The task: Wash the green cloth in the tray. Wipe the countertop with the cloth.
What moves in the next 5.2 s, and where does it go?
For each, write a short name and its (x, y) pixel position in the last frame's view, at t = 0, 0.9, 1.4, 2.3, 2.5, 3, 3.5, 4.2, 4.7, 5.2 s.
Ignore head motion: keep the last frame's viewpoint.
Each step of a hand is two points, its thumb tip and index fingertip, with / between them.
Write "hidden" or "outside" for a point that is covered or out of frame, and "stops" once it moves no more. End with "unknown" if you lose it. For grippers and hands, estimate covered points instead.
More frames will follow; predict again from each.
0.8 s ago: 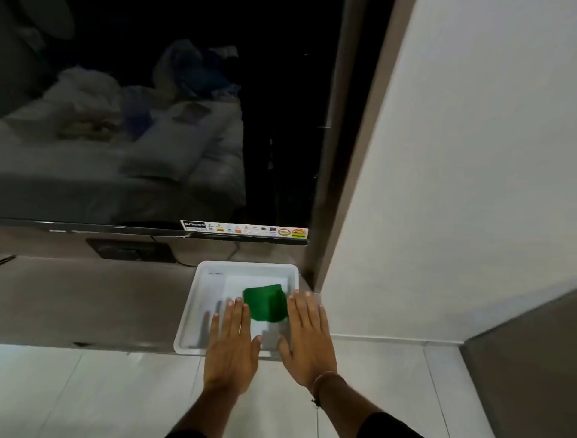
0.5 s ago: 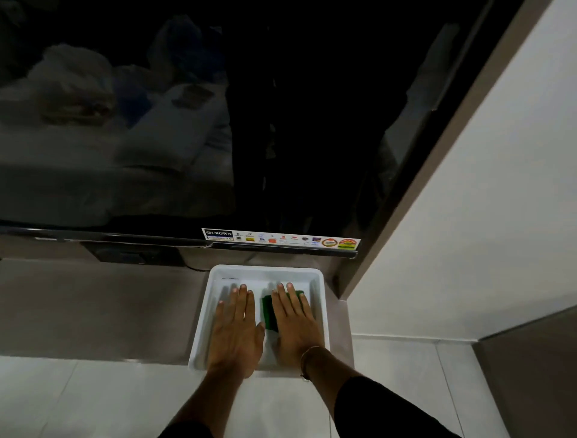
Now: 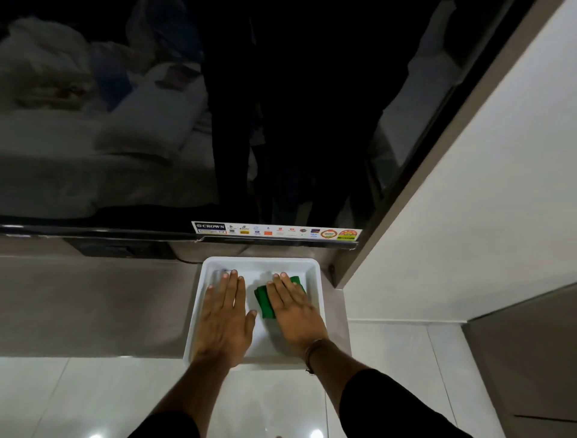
green cloth: (278, 297) outside outside outside outside outside outside outside outside outside
left hand: (255, 306)/(238, 274) outside outside outside outside outside outside outside outside outside
right hand: (275, 313)/(271, 278) outside outside outside outside outside outside outside outside outside

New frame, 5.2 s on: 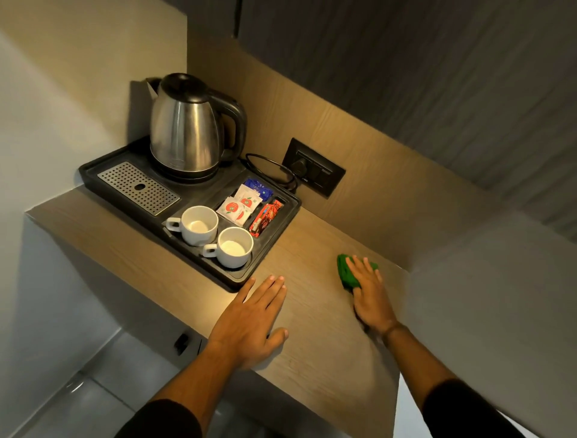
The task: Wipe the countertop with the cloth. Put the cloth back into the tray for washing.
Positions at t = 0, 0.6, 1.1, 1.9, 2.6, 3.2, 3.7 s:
green cloth: (356, 272) (370, 291) (356, 339) outside hidden hidden hidden
left hand: (288, 327)/(285, 285) (288, 326)/(283, 284) (285, 330)/(282, 287) outside unknown
right hand: (361, 290)/(351, 258) (371, 309)/(368, 275) (361, 357)/(358, 313) outside/(187, 424) unknown

